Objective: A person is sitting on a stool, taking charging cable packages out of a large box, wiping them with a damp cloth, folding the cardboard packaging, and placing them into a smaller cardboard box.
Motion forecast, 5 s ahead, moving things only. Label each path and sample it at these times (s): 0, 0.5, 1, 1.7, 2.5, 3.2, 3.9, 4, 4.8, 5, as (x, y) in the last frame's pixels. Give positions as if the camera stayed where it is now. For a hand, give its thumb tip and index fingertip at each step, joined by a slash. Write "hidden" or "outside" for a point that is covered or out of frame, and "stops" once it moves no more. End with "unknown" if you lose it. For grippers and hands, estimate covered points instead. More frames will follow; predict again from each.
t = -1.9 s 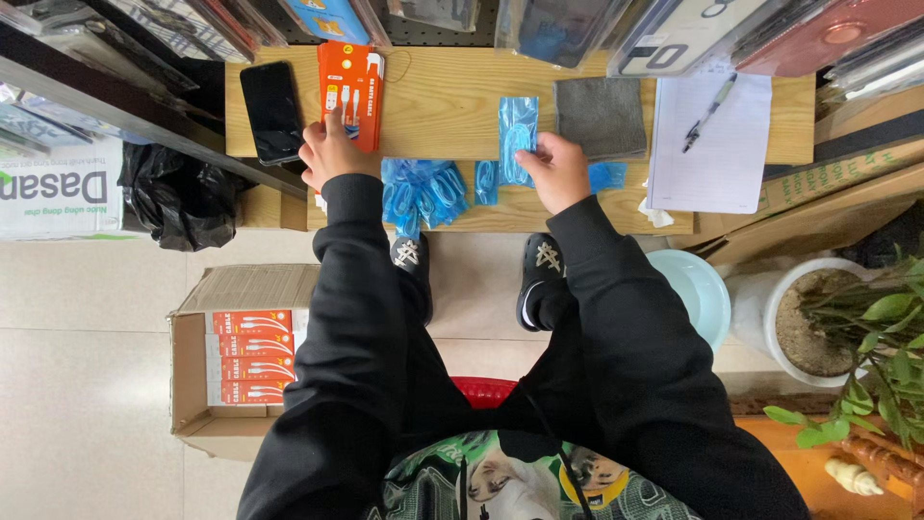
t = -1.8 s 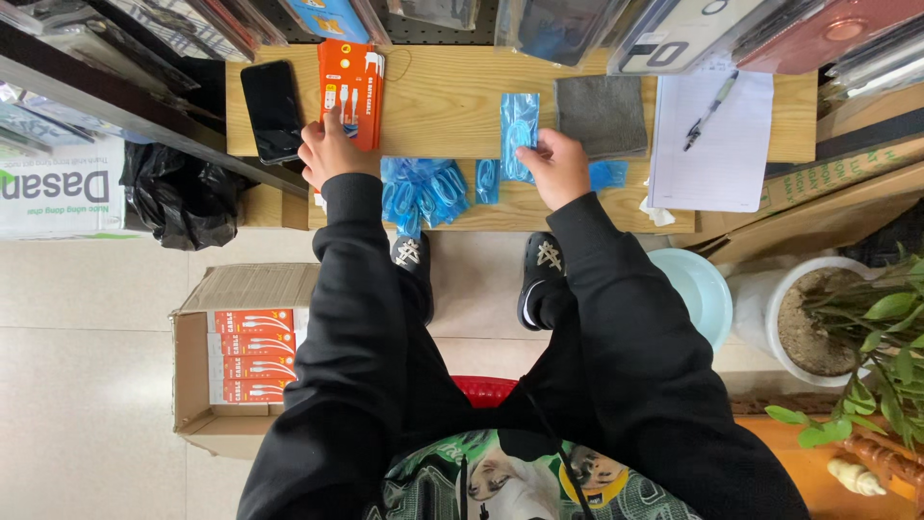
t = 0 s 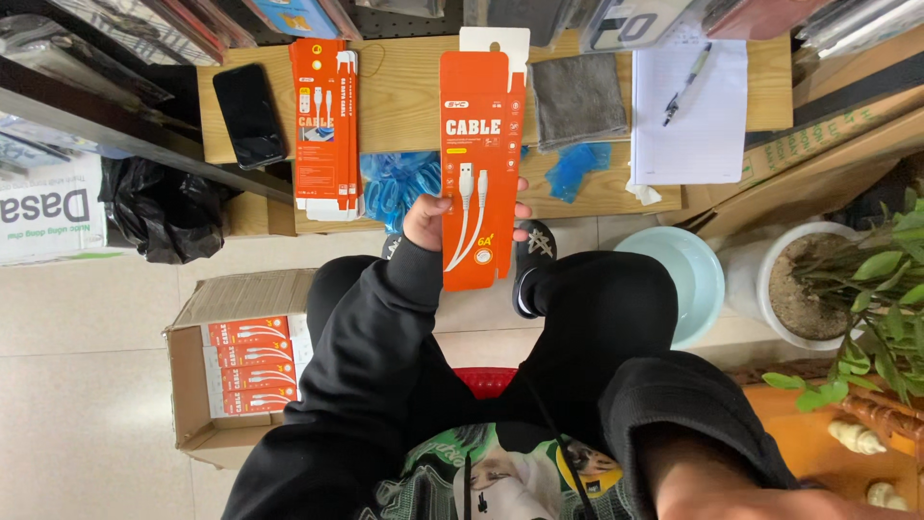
orange cardboard cable package: (481, 162) (470, 152) (462, 145) (443, 96) (446, 104) (485, 160) (503, 170) (508, 168) (497, 175) (488, 179)
left hand: (449, 204)/(511, 171) (429, 172)/(498, 154) (422, 167)/(489, 147) (488, 144)/(433, 98) (487, 161)/(427, 103) (495, 195)/(480, 113) (499, 229)/(513, 158) (497, 223)/(508, 152) (484, 222)/(493, 161) (474, 222)/(484, 163)

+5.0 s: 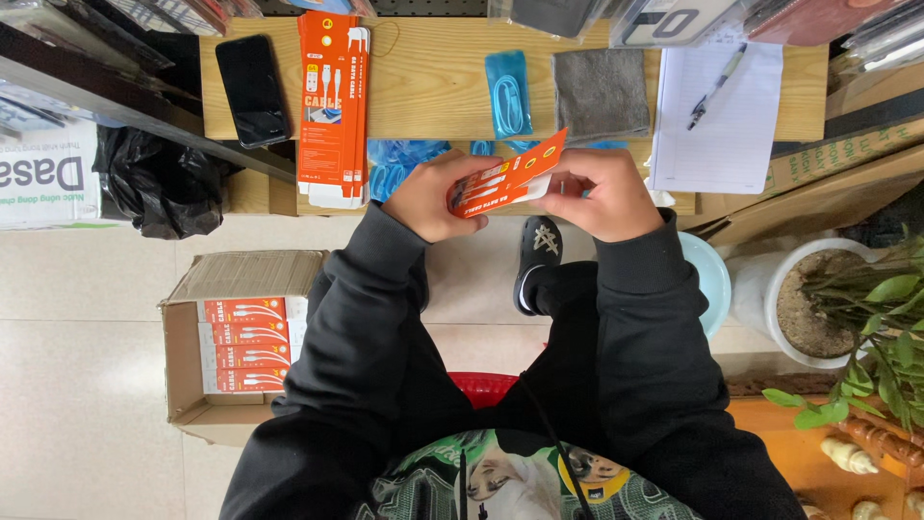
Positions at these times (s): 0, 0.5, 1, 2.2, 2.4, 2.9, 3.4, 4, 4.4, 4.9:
orange cardboard cable package: (502, 181) (499, 185) (477, 184) (505, 166) (507, 163) (406, 99) (391, 129) (418, 138) (418, 134) (433, 140)
left hand: (484, 223)/(499, 163) (483, 222)/(495, 162) (475, 212)/(495, 150) (488, 202)/(494, 137) (486, 198)/(493, 136) (444, 116)/(427, 94) (364, 103)/(384, 114) (420, 121)/(409, 103) (422, 134)/(406, 101) (421, 134)/(424, 104)
right hand: (524, 194)/(525, 176) (522, 205)/(523, 193) (506, 219)/(519, 207) (533, 189)/(536, 164) (534, 183)/(541, 156) (526, 168)/(528, 146) (466, 205)/(476, 161) (464, 200)/(458, 182) (495, 179)/(488, 158) (491, 190)/(469, 200)

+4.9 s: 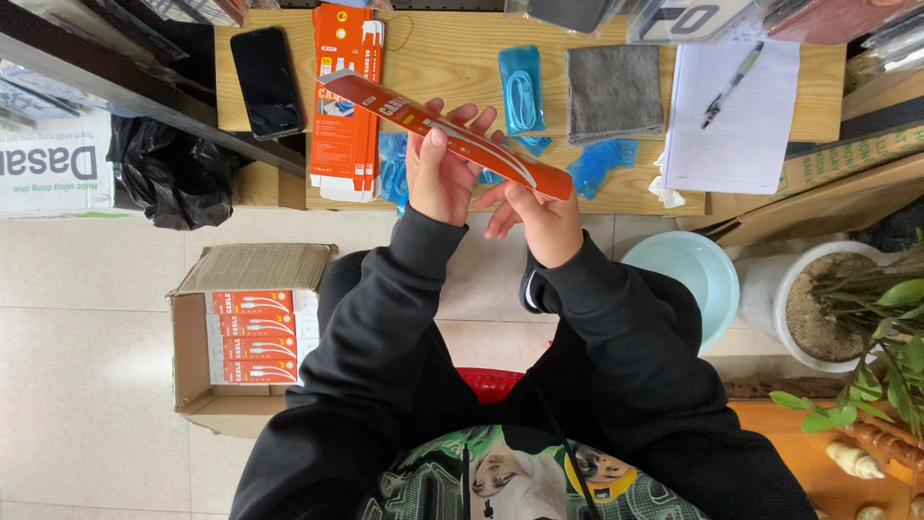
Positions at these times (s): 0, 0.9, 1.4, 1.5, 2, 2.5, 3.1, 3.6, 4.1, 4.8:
orange cardboard cable package: (449, 136) (452, 135) (454, 132) (449, 144) (428, 154) (426, 158) (419, 158) (401, 142) (440, 159) (448, 161)
left hand: (437, 130)/(440, 100) (460, 127)/(428, 109) (441, 132)/(434, 104) (389, 126)/(414, 92) (342, 127)/(389, 91) (381, 124)/(398, 86) (356, 112)/(370, 79) (345, 112)/(339, 70) (445, 145)/(438, 96) (455, 142)/(450, 93)
right hand: (506, 187)/(484, 196) (518, 155)/(498, 169) (505, 173)/(496, 158) (492, 186)/(494, 170) (463, 226)/(518, 125) (467, 239)/(499, 154) (462, 215)/(492, 144) (522, 192)/(492, 157) (475, 201)/(493, 163) (482, 196)/(495, 174)

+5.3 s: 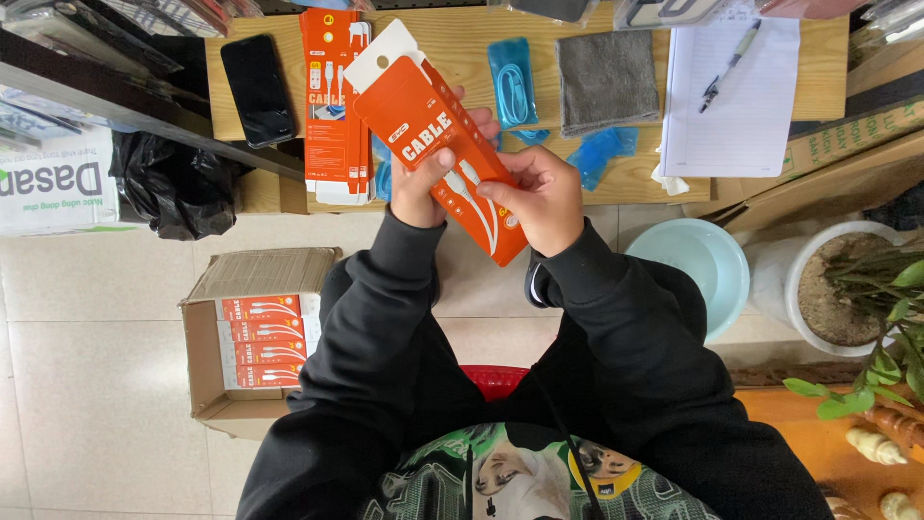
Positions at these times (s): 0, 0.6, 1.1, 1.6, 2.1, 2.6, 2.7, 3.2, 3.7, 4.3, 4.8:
orange cardboard cable package: (446, 152) (435, 151) (451, 112) (461, 111) (503, 126) (511, 158) (511, 158) (515, 178) (497, 161) (485, 123) (487, 98)
left hand: (450, 152)/(454, 94) (463, 135)/(458, 113) (449, 140)/(470, 109) (470, 121)/(481, 119) (501, 160)/(518, 165) (503, 167)/(510, 149) (500, 169)/(505, 153) (507, 170)/(510, 174) (491, 139)/(497, 147) (484, 137)/(490, 137) (495, 140)/(497, 144)
right hand: (477, 189)/(494, 169) (461, 197)/(471, 182) (483, 177)/(480, 166) (481, 165)/(477, 169) (532, 136)/(534, 118) (528, 147)/(530, 137) (524, 150)/(526, 143) (537, 140)/(538, 159) (515, 150)/(516, 167) (504, 154)/(505, 164) (507, 160)/(506, 166)

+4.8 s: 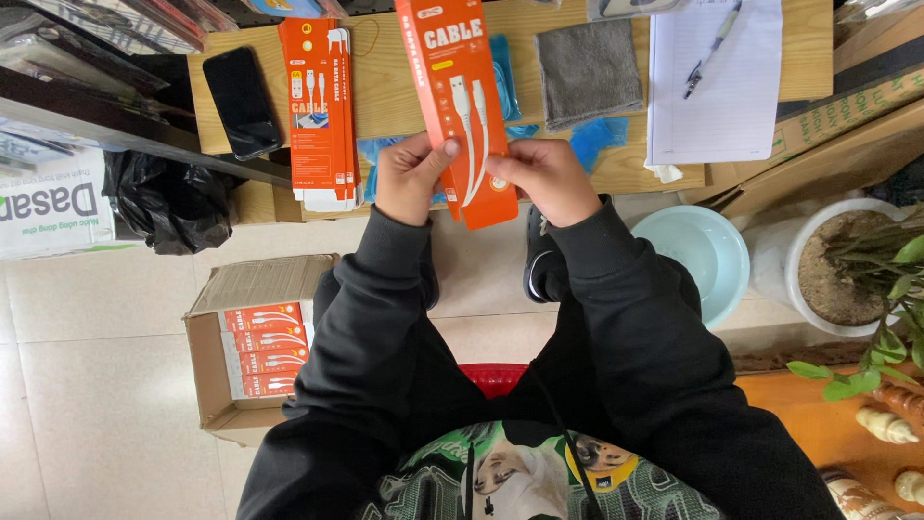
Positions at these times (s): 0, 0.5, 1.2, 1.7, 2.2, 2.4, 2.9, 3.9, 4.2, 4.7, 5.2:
orange cardboard cable package: (461, 98) (464, 94) (456, 87) (465, 96) (449, 131) (445, 128) (475, 172) (488, 158) (456, 139) (461, 100) (454, 97)
left hand: (470, 139)/(473, 143) (469, 158)/(462, 148) (478, 174)/(465, 142) (460, 152)/(462, 155) (426, 129)/(441, 129) (430, 130)/(442, 132) (451, 145)/(466, 142) (462, 140)/(467, 176) (429, 130)/(445, 162) (448, 140)/(459, 180) (452, 144)/(443, 120)
right hand: (484, 159)/(485, 165) (490, 166)/(489, 166) (488, 178)/(491, 178) (486, 164)/(489, 173) (480, 169)/(482, 176) (479, 173)/(480, 178) (488, 155)/(493, 176) (502, 137)/(495, 156) (475, 161)/(473, 184) (491, 152)/(487, 184) (471, 174)/(481, 178)

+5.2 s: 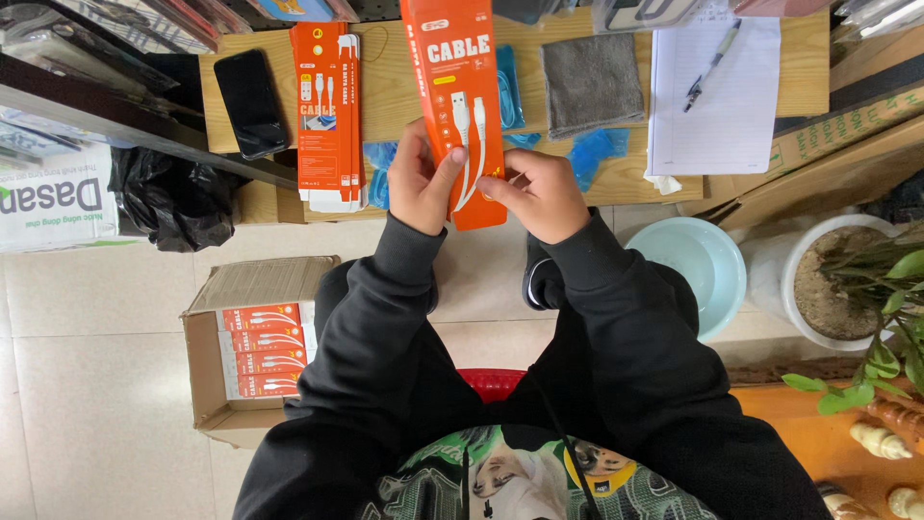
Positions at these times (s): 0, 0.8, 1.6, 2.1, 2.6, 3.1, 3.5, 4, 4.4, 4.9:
orange cardboard cable package: (461, 101) (502, 176) (501, 169) (461, 122) (481, 118) (498, 192) (496, 204) (493, 243) (497, 254) (496, 258)
left hand: (458, 147)/(450, 124) (484, 171)/(481, 144) (480, 165)/(479, 146) (464, 152)/(452, 125) (424, 137)/(422, 146) (490, 177)/(474, 128) (487, 173)/(471, 128) (490, 180)/(478, 177) (496, 183)/(482, 187) (499, 184)/(483, 195)
right hand: (475, 176)/(485, 181) (492, 174)/(504, 141) (488, 171)/(499, 144) (489, 173)/(495, 138) (535, 141)/(566, 111) (503, 175)/(548, 125) (511, 159)/(527, 138) (509, 162)/(520, 181) (517, 154)/(533, 189) (516, 154)/(532, 195)

